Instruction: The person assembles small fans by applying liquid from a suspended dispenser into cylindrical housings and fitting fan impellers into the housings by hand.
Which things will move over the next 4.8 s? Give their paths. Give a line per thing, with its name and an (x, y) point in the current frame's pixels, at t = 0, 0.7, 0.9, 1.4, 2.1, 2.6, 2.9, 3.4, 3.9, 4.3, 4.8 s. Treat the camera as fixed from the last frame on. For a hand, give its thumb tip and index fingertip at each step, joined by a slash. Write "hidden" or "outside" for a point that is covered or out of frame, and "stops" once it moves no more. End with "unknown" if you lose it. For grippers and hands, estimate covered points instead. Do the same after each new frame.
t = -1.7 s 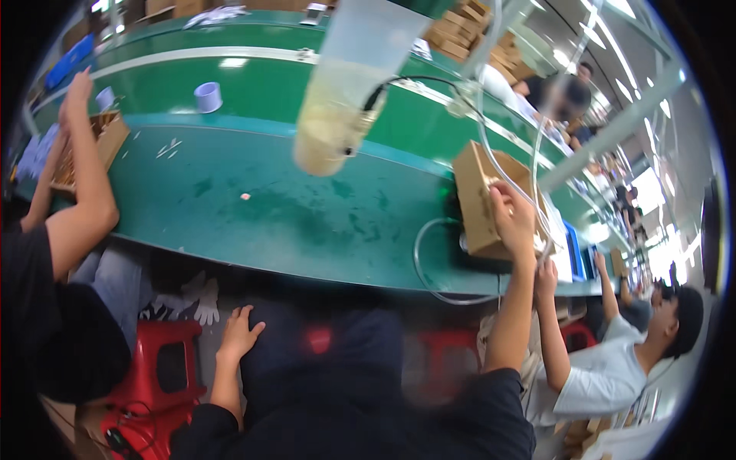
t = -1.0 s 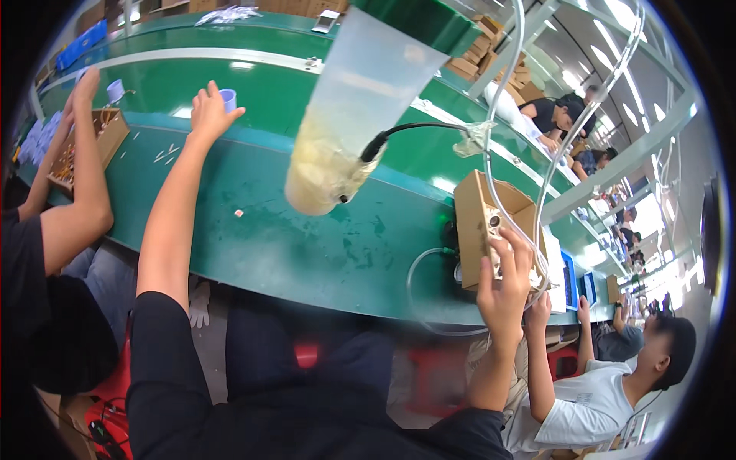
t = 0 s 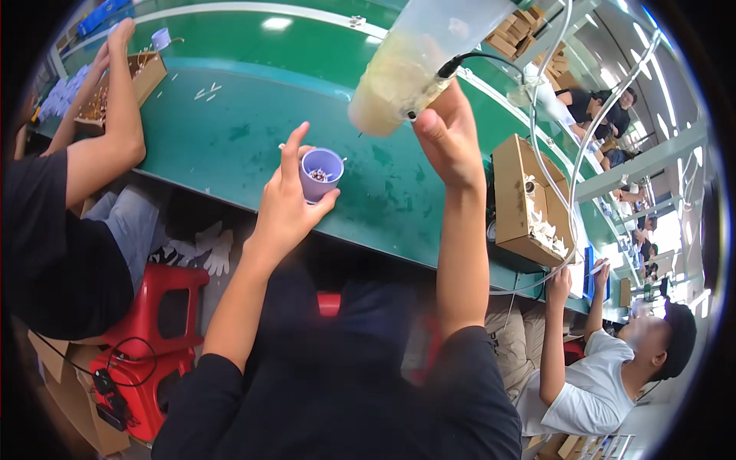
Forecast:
translucent liquid dispenser with green cap: (423, 52) (434, 96) (435, 99) (441, 99) (440, 106) (406, 76) stops
lavender cylindrical fan housing: (321, 174) (352, 196) (354, 200) (354, 201) (356, 199) (354, 209) (385, 243) (414, 275) (428, 282) (424, 265) (420, 268)
white fan impeller: hidden hidden hidden hidden hidden hidden hidden hidden hidden (535, 191) (425, 263)
left hand: (337, 190)/(309, 128) (369, 211)/(343, 151) (372, 214)/(342, 153) (372, 216)/(347, 155) (372, 216)/(346, 157) (363, 226)/(324, 164) (385, 259)/(370, 201) (408, 289)/(416, 243) (422, 297)/(435, 255) (417, 281)/(429, 232) (417, 280)/(428, 227)
right hand: (424, 124)/(414, 46) (435, 174)/(413, 76) (440, 180)/(412, 82) (431, 180)/(423, 76) (425, 185)/(425, 77) (451, 155)/(468, 116) (533, 186)/(534, 184) (536, 179)/(533, 177) (528, 182)/(528, 173) (543, 187)/(543, 175) (442, 275)/(441, 256)

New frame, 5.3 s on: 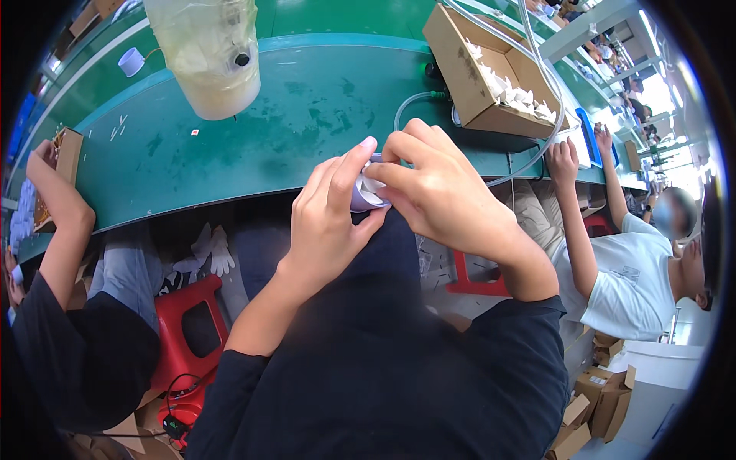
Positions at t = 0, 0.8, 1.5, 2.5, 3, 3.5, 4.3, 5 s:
translucent liquid dispenser with green cap: (202, 37) (202, 37) (202, 37) outside outside outside outside outside
lavender cylindrical fan housing: (368, 186) (376, 181) (330, 13) hidden hidden hidden hidden hidden
lavender cylindrical fan housing: (131, 61) (131, 61) (131, 61) (131, 61) (167, 25) (237, 108) (265, 125) (285, 138)
white fan impeller: (371, 184) (377, 180) (329, 13) hidden hidden hidden hidden hidden
left hand: (383, 203)/(364, 140) (384, 200)/(368, 142) (373, 289)/(374, 263) (177, 65)/(153, 55) (208, 31)/(182, 20) (286, 126)/(249, 69) unknown
right hand: (396, 192)/(382, 172) (393, 177)/(394, 154) (315, 17)/outside (218, 11)/outside (304, 70)/outside (278, 42)/outside (234, 81)/outside (264, 95)/outside

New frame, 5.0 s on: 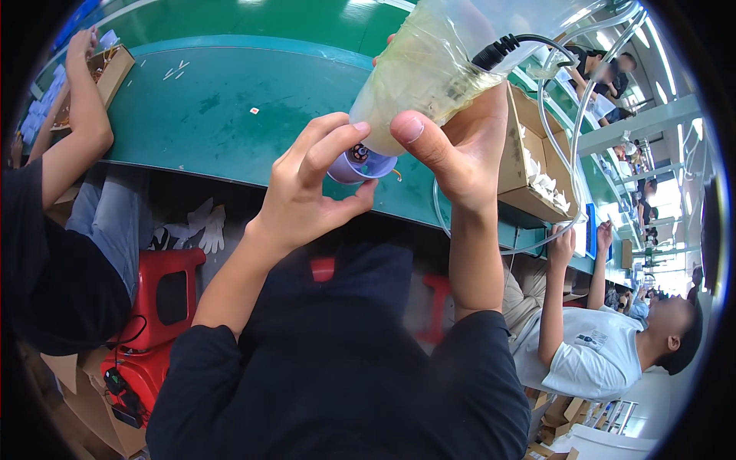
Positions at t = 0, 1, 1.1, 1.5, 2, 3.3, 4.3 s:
translucent liquid dispenser with green cap: (451, 58) outside stops
lavender cylindrical fan housing: (361, 158) (373, 226) (389, 239) (394, 260) (400, 265) (421, 215) (413, 213)
left hand: (368, 181)/(364, 127) (360, 246)/(333, 194) (373, 258)/(360, 209) (381, 276)/(384, 234) (387, 281)/(394, 243) (409, 231)/(396, 161) (407, 234)/(395, 175)
right hand: (394, 125)/(436, 24) (526, 150)/(523, 140) (529, 144)/(527, 138) (514, 132)/(512, 115) (515, 136)/(517, 121) (427, 228)/(423, 183) (424, 222)/(417, 204)

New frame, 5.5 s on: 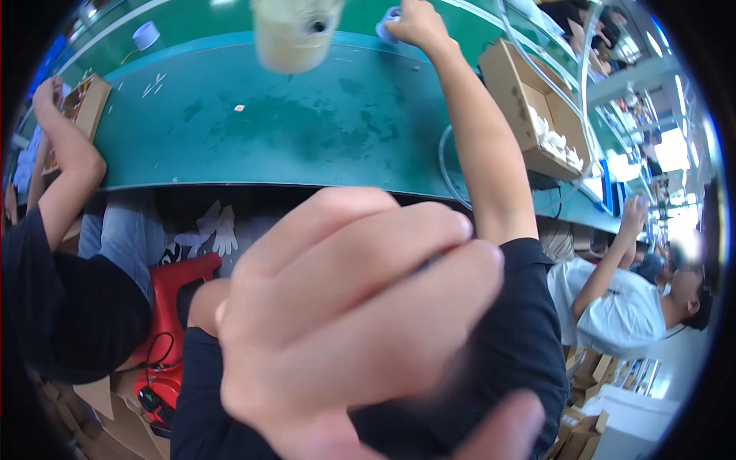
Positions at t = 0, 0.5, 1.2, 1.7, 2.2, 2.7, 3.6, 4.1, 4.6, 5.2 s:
translucent liquid dispenser with green cap: (296, 23) (296, 23) (296, 23) (296, 23) outside outside (428, 38) (434, 35) (446, 39) (456, 42)
lavender cylindrical fan housing: (390, 25) (404, 17) hidden hidden hidden hidden hidden hidden hidden hidden
lavender cylindrical fan housing: (146, 36) (146, 36) (146, 36) (146, 36) (185, 17) outside (340, 170) (340, 170) (346, 171) (350, 175)
left hand: (425, 278)/(451, 251) (337, 213)/(332, 154) (353, 276)/(344, 215) (181, 63)/(167, 62) (191, 23)/(166, 16) outside (369, 170)/(347, 123) (371, 172)/(348, 121) (377, 175)/(346, 122) (375, 178)/(356, 132)
right hand: (395, 20)/(404, 2) (404, 6)/outside outside outside (338, 19)/outside (419, 76)/outside (404, 122)/outside (402, 124)/outside unknown

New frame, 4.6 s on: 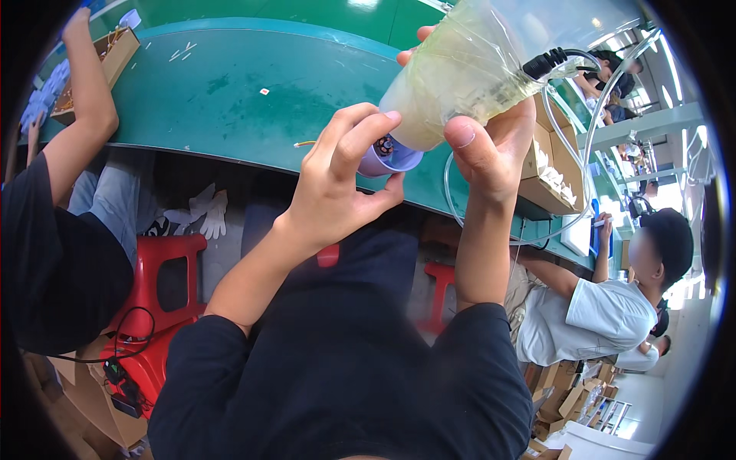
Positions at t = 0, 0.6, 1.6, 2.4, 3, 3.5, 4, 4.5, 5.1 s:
translucent liquid dispenser with green cap: (484, 63) (489, 68) (483, 26) stops
lavender cylindrical fan housing: (389, 152) (388, 155) (409, 229) (411, 233) (424, 199) (427, 205) (424, 204) (417, 200) (420, 198)
white fan impeller: hidden hidden hidden (533, 140) (485, 189) (436, 203) (429, 203) (422, 202) (425, 197)
left hand: (397, 174)/(390, 114) (395, 175)/(399, 124) (390, 248)/(398, 205) (392, 256)/(403, 213) (415, 225)/(416, 166) (422, 233)/(415, 162) (418, 232)/(420, 168) (415, 226)/(413, 173) (414, 224)/(414, 171)

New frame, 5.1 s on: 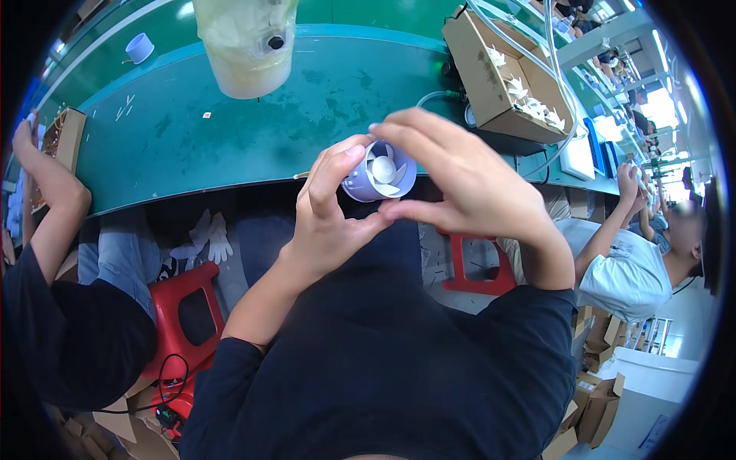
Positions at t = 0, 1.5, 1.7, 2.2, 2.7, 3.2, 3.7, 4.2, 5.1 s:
translucent liquid dispenser with green cap: (246, 32) (246, 32) (246, 32) (246, 32) (246, 32) outside (305, 5) (313, 6) (322, 12)
lavender cylindrical fan housing: (378, 171) hidden hidden outside outside outside outside hidden hidden
lavender cylindrical fan housing: (139, 47) (171, 36) (184, 25) (317, 12) (276, 201) (248, 171) (264, 157) (271, 157) (276, 157)
white fan impeller: (385, 169) hidden hidden outside outside outside hidden hidden hidden
left hand: (388, 198)/(355, 147) (275, 211)/(252, 205) (275, 209)/(251, 204) (270, 213)/(252, 202) (311, 210)/(262, 152) (272, 175)/(214, 139) (303, 161)/(233, 118) (309, 159)/(241, 114) (314, 160)/(244, 117)
right hand: (402, 183)/(394, 141) (193, 44)/(182, 35) (199, 40)/(192, 31) (334, 31)/(339, 25) (333, 212)/(322, 192) (260, 57)/outside (283, 87)/outside (298, 85)/outside (309, 92)/outside

